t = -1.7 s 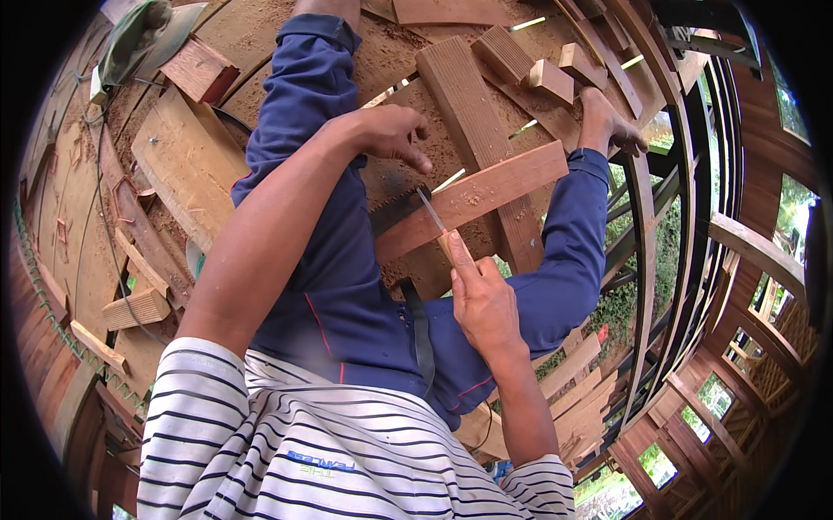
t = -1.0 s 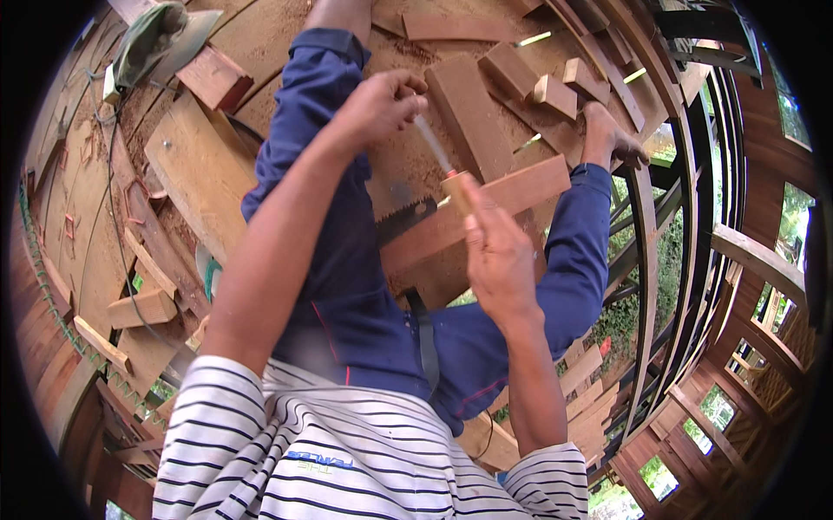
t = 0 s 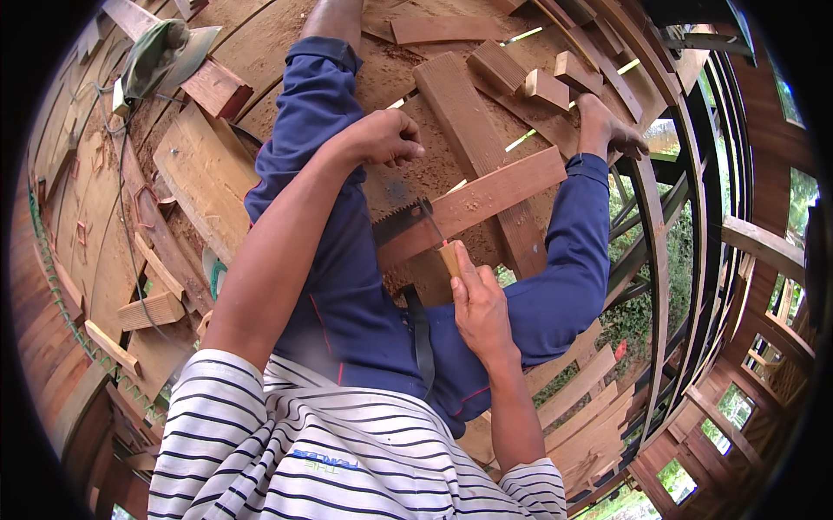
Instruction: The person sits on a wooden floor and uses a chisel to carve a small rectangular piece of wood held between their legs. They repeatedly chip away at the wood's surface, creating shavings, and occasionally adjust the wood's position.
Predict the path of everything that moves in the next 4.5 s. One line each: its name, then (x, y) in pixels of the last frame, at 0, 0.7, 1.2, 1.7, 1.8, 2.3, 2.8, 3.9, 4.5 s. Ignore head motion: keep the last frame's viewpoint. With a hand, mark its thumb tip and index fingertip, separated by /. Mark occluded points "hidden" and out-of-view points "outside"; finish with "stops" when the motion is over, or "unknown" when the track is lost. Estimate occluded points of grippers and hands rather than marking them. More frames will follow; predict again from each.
metal file with wooden handle: (444, 240) (419, 204) (447, 236) (441, 232) (442, 234) (426, 220) (449, 225) (430, 172) (463, 259)
left hand: (423, 153)/(413, 154) (402, 177)/(400, 152) (420, 147)/(418, 144) (420, 182)/(413, 170) (420, 187)/(414, 174) (400, 193)/(395, 168) (401, 80)/(405, 74) (420, 115)/(416, 100) (430, 191)/(414, 186)
right hand: (455, 280)/(459, 243) (426, 238)/(433, 199) (462, 275)/(464, 231) (455, 273)/(456, 229) (457, 274)/(458, 231) (438, 262)/(439, 219) (465, 261)/(465, 220) (445, 204)/(453, 168) (466, 299)/(483, 258)

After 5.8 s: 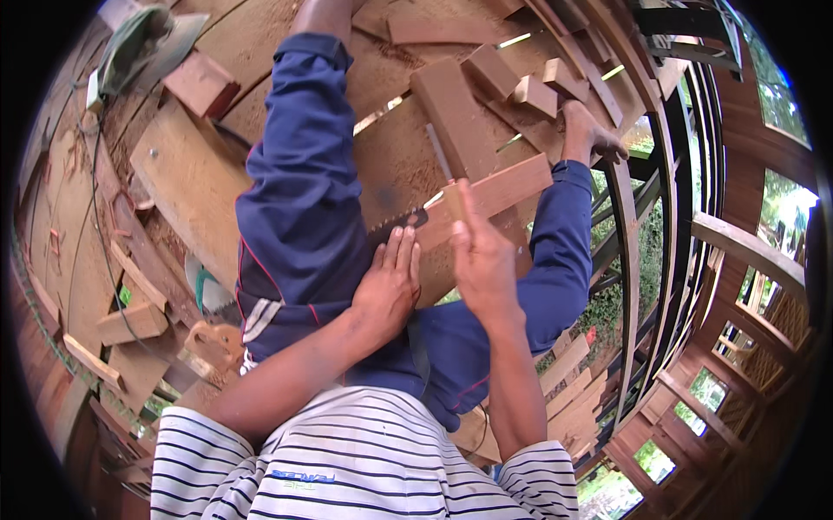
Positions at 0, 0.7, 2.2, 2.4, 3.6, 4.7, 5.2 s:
metal file with wooden handle: (450, 182) (437, 237) (443, 239) (441, 239) (438, 235) (439, 235) (434, 173)
right hand: (455, 227)/(458, 182) (446, 281)/(446, 236) (455, 278)/(455, 241) (452, 279)/(453, 240) (448, 273)/(450, 231) (450, 272)/(450, 231) (442, 218)/(449, 177)

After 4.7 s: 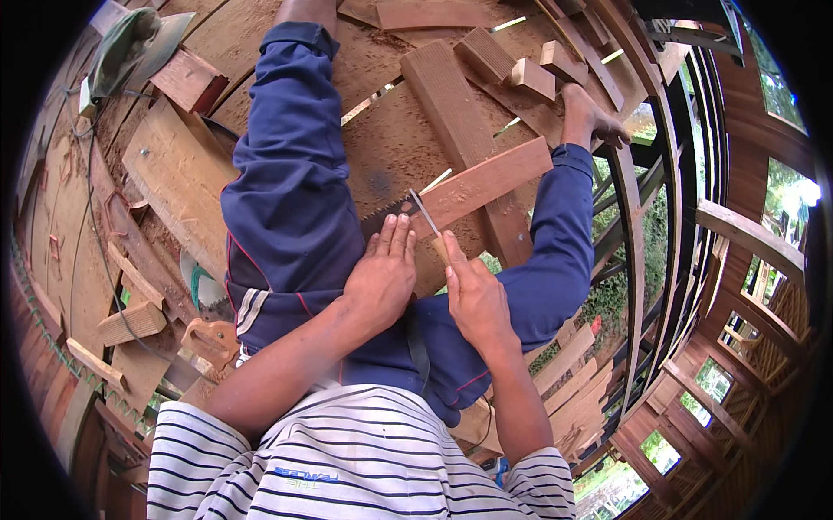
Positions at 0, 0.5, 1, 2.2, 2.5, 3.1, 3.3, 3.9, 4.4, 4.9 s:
metal file with wooden handle: (436, 234) (429, 171) (441, 235) (474, 241) (451, 231) (438, 235) (438, 231) (443, 221) (442, 230) (421, 211)
left hand: (402, 289)/(405, 231) (410, 295)/(409, 231) (402, 290)/(405, 230) (403, 287)/(407, 226) (401, 287)/(405, 227) (402, 291)/(405, 231) (403, 300)/(407, 232) (405, 292)/(407, 229) (406, 290)/(407, 230) (412, 309)/(408, 236)
right hand: (448, 272)/(447, 230) (438, 216)/(444, 174) (455, 274)/(454, 233) (472, 270)/(488, 232) (460, 272)/(466, 232) (450, 279)/(448, 231) (447, 276)/(438, 225) (457, 258)/(457, 212) (459, 267)/(458, 224) (430, 250)/(432, 203)

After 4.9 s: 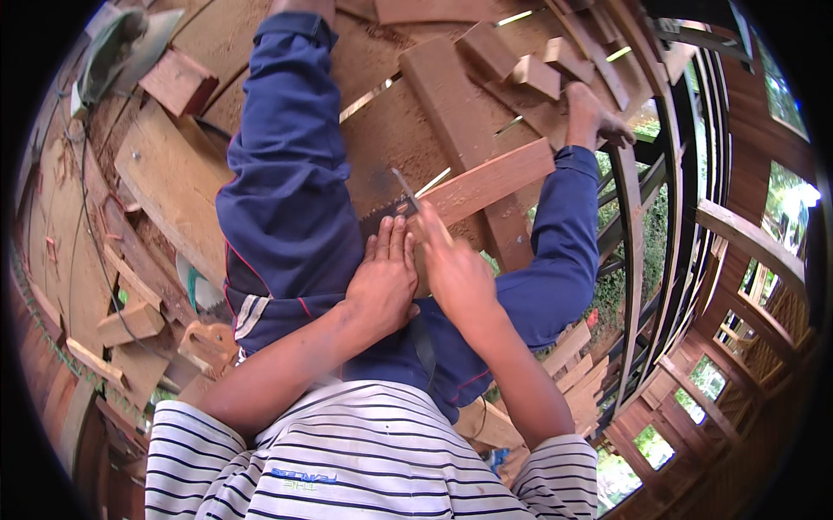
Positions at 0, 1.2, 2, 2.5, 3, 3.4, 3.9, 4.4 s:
metal file with wooden handle: (419, 211) (440, 235) (438, 238) (425, 171) (437, 229) (435, 234) (465, 173) (435, 231)
left hand: (409, 308)/(405, 236) (408, 276)/(396, 212) (396, 285)/(398, 232) (404, 299)/(401, 228) (396, 273)/(398, 225) (398, 295)/(395, 240) (402, 291)/(398, 220) (396, 283)/(395, 227)
right hand: (427, 250)/(430, 203) (452, 274)/(456, 233) (451, 280)/(452, 235) (438, 215)/(444, 164) (451, 264)/(454, 222) (442, 273)/(447, 226) (466, 223)/(484, 170) (443, 269)/(447, 228)

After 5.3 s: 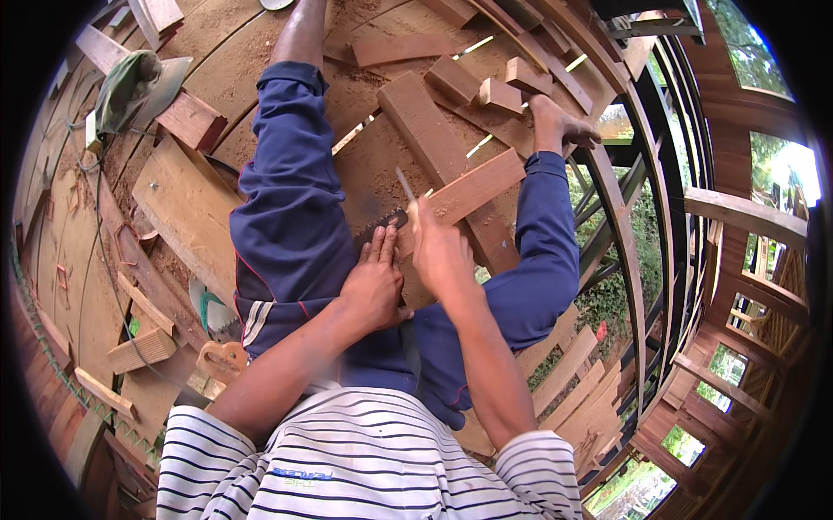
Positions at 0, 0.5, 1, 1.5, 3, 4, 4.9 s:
metal file with wooden handle: (413, 203) (427, 243) (424, 247) (419, 246) (416, 200) (408, 256) (415, 278)
hand saw with dark blade and wooden handle: (367, 234) (369, 238) (367, 239) (365, 244) (366, 236) (367, 247) (384, 219)
left hand: (405, 312)/(392, 244) (399, 308)/(391, 250) (396, 310)/(390, 248) (406, 322)/(391, 256) (399, 312)/(391, 247) (397, 314)/(388, 258) (374, 227)/(367, 214)
right hand: (424, 227)/(431, 192) (439, 280)/(437, 241) (437, 287)/(431, 247) (431, 294)/(424, 248) (429, 238)/(434, 195) (416, 292)/(413, 250) (421, 317)/(436, 278)

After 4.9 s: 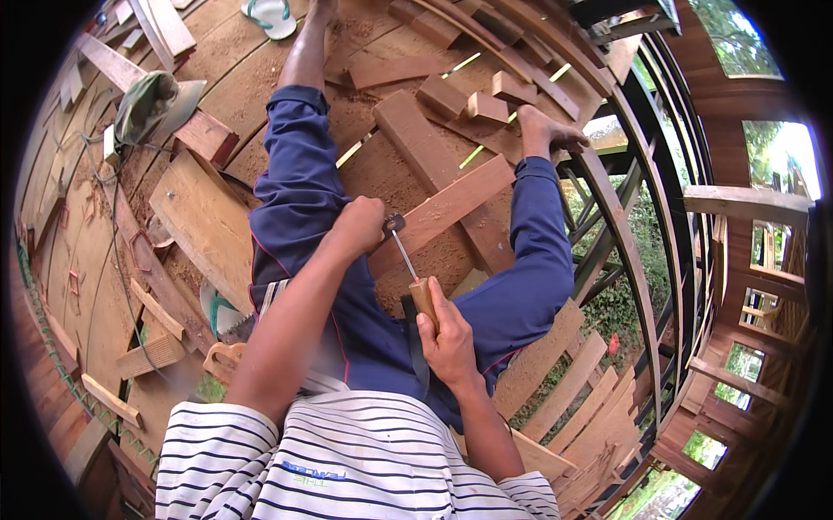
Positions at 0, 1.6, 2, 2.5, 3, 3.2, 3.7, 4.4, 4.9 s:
metal file with wooden handle: (415, 277) (410, 267) (419, 198) (413, 257) (397, 200) (438, 219) (411, 259) (407, 192) (584, 264)
hand saw with dark blade and wooden handle: (387, 227) (386, 249) (386, 241) (386, 240) (386, 241) (385, 237) (383, 240) (387, 236) (327, 169)
left hand: (378, 236)/(370, 224) (384, 264)/(360, 250) (386, 251)/(365, 237) (386, 251)/(366, 236) (381, 251)/(362, 232) (384, 252)/(361, 236) (380, 253)/(360, 237) (379, 253)/(356, 236) (346, 135)/(340, 129)
right hand: (422, 315)/(435, 276) (420, 312)/(418, 266) (421, 241)/(426, 197) (425, 291)/(423, 254) (411, 232)/(412, 196) (442, 258)/(448, 217) (421, 295)/(419, 256) (408, 226)/(422, 185) (567, 276)/(599, 262)

